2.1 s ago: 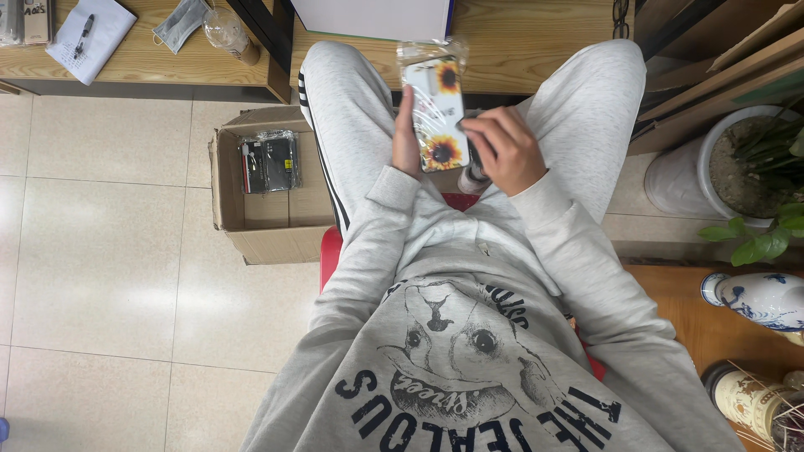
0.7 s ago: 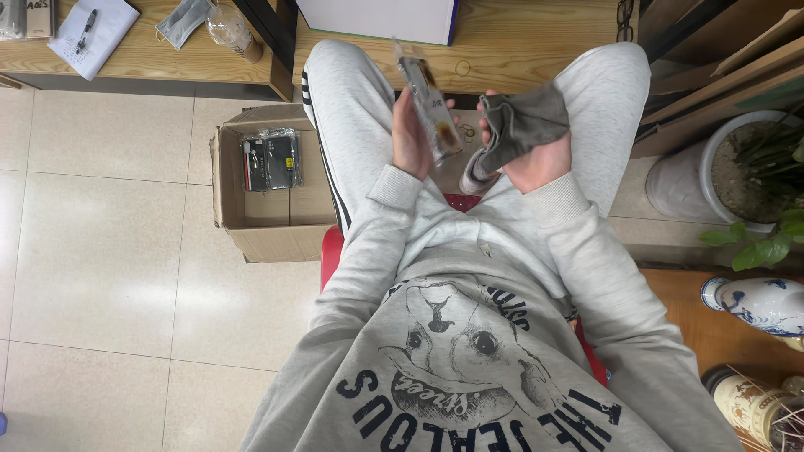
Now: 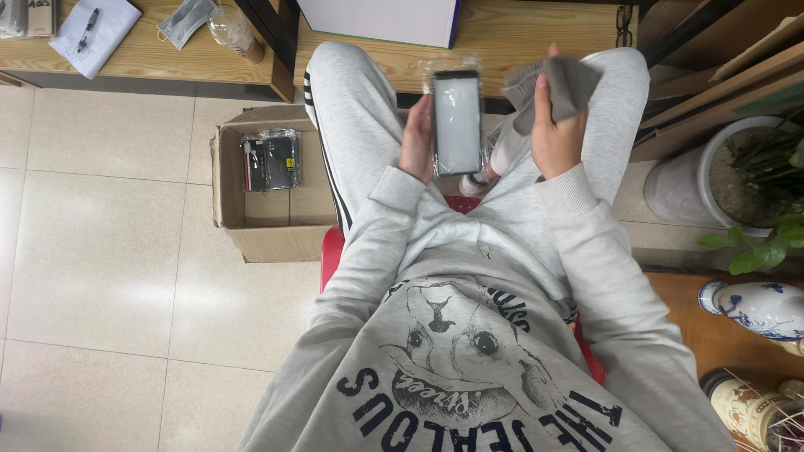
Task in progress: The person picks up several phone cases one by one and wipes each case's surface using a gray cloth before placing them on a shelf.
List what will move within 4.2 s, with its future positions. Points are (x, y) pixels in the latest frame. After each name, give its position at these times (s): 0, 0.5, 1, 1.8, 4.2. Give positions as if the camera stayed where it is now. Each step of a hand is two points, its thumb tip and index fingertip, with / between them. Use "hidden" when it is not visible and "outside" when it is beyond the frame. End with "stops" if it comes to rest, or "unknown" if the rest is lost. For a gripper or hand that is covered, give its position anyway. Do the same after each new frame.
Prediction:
sunflower phone case in clear wrap: (456, 122) (444, 107) (445, 118) (429, 115) outside
gray cloth: (553, 88) (450, 132) (505, 104) (442, 169) (520, 80)
left hand: (428, 95)/(454, 89) (419, 97)/(446, 86) (418, 90)/(434, 81) (402, 106)/(441, 99) unknown
right hand: (542, 79)/(541, 56) (424, 163)/(421, 112) (523, 70)/(499, 58) (409, 184)/(417, 145) (533, 54)/(512, 58)

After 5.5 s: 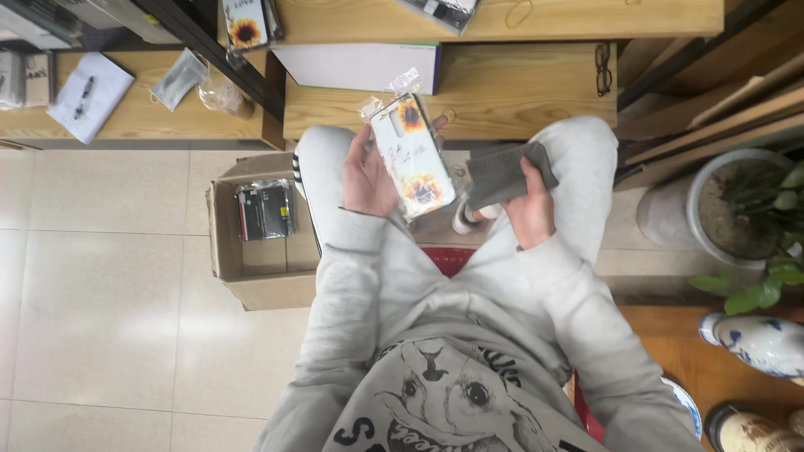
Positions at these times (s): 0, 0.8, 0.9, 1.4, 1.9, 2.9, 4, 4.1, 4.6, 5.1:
sunflower phone case in clear wrap: (412, 156) (437, 202) (426, 198) (431, 205) (417, 188) (441, 206) (420, 196) (417, 197) (441, 208) (416, 194)
gray cloth: (509, 175) (473, 219) (447, 232) (453, 220) (434, 258) (445, 235) (435, 255) (434, 258) (473, 212) (449, 241)
left hand: (373, 124)/(415, 108) (409, 176)/(434, 165) (401, 172)/(425, 160) (404, 175)/(436, 169) (381, 170)/(400, 167) (416, 175)/(451, 171) (383, 172)/(415, 167) (381, 170)/(414, 167) (421, 176)/(442, 172) (383, 169)/(420, 164)
right hand: (524, 157)/(513, 150) (460, 214)/(471, 182) (433, 241)/(425, 211) (446, 228)/(432, 197) (421, 267)/(406, 240) (431, 244)/(421, 212) (421, 265)/(406, 234) (419, 270)/(403, 241) (456, 216)/(450, 183) (436, 248)/(422, 220)

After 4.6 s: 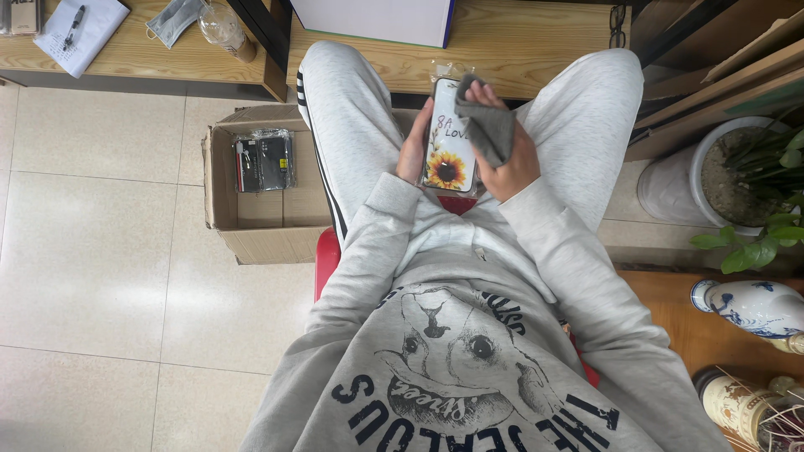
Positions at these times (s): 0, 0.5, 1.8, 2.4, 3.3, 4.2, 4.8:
sunflower phone case in clear wrap: (451, 136) (426, 124) (454, 137) (457, 157) (418, 117) (422, 118) (436, 116)
gray cloth: (487, 128) (461, 157) (465, 150) (483, 129) (483, 148) (474, 144) (454, 161)
left hand: (434, 97)/(455, 98) (393, 94)/(431, 93) (432, 99)/(449, 97) (444, 107)/(488, 109) (388, 97)/(422, 97) (390, 94)/(430, 89) (420, 107)/(431, 87)
right hand: (470, 133)/(466, 96) (447, 165)/(435, 134) (454, 150)/(443, 120) (471, 133)/(466, 97) (472, 151)/(467, 140) (454, 156)/(457, 158) (433, 166)/(431, 147)

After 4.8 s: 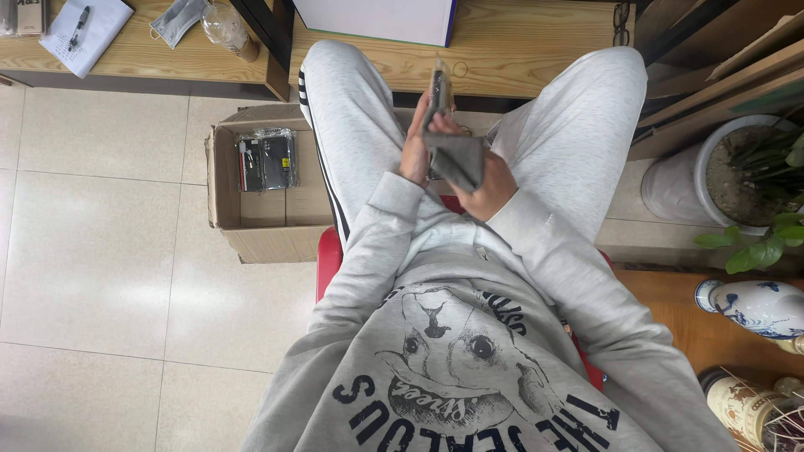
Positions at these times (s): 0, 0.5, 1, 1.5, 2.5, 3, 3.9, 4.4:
sunflower phone case in clear wrap: (438, 113) (414, 117) (449, 127) (446, 116) (431, 111) (447, 120) (463, 134) (465, 129)
gray cloth: (456, 158) (449, 175) (487, 128) (498, 129) (480, 140) (484, 127) (501, 120) (471, 141)
left hand: (423, 104)/(433, 84) (386, 99)/(429, 97) (435, 94)/(457, 92) (457, 102)/(445, 93) (407, 86)/(442, 89) (433, 96)/(442, 93) (461, 113)/(472, 103) (436, 92)/(473, 104)
right hand: (435, 163)/(433, 144) (425, 176)/(437, 180) (462, 125)/(463, 131) (484, 129)/(482, 125) (453, 144)/(447, 124) (467, 132)/(464, 96) (494, 113)/(485, 82) (454, 147)/(453, 127)

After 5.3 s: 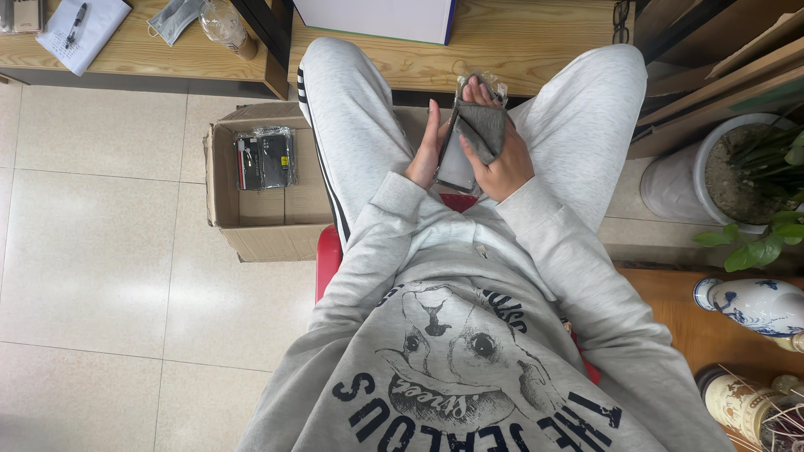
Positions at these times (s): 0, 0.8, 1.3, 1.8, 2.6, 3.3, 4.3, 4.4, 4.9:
sunflower phone case in clear wrap: (467, 141) (462, 129) (438, 115) (465, 130) (466, 143) (471, 152) (473, 144) (473, 141) (439, 108)
gray cloth: (481, 128) (492, 125) (476, 141) (502, 118) (481, 133) (495, 123) (503, 115) (517, 111) (502, 127)
left hand: (436, 100)/(475, 109) (446, 106)/(469, 105) (411, 91)/(445, 94) (451, 107)/(474, 109) (462, 121)/(479, 112) (467, 125)/(477, 111) (478, 128)/(474, 123) (473, 124)/(483, 121) (431, 102)/(429, 93)
right hand: (461, 134)/(464, 91) (479, 127)/(474, 86) (456, 144)/(440, 118) (488, 118)/(490, 81) (464, 136)/(464, 98) (476, 123)/(475, 85) (495, 115)/(497, 79) (507, 108)/(506, 77) (496, 120)/(493, 111)

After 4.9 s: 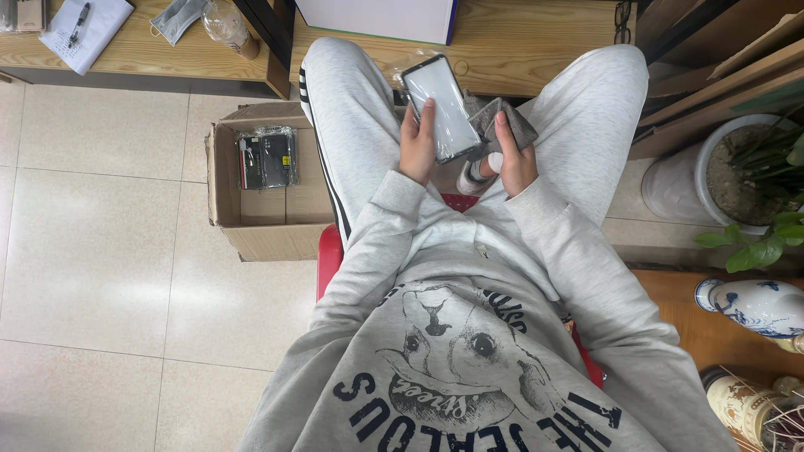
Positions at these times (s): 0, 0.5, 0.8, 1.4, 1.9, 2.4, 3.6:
sunflower phone case in clear wrap: (440, 108) (478, 125) (461, 117) (431, 109) (468, 124) (424, 79) outside
gray cloth: (502, 127) (526, 113) (506, 125) (459, 157) (502, 117) (481, 143) (484, 132)
left hand: (431, 101)/(429, 92) (470, 117)/(473, 114) (457, 113)/(429, 80) (402, 96)/(452, 85) (445, 104)/(474, 101) (393, 90)/(431, 70) outside
right hand: (496, 120)/(493, 111) (522, 104)/(520, 92) (502, 117)/(500, 102) (443, 165)/(428, 135) (484, 118)/(486, 79) (482, 145)/(468, 127) (494, 124)/(488, 117)

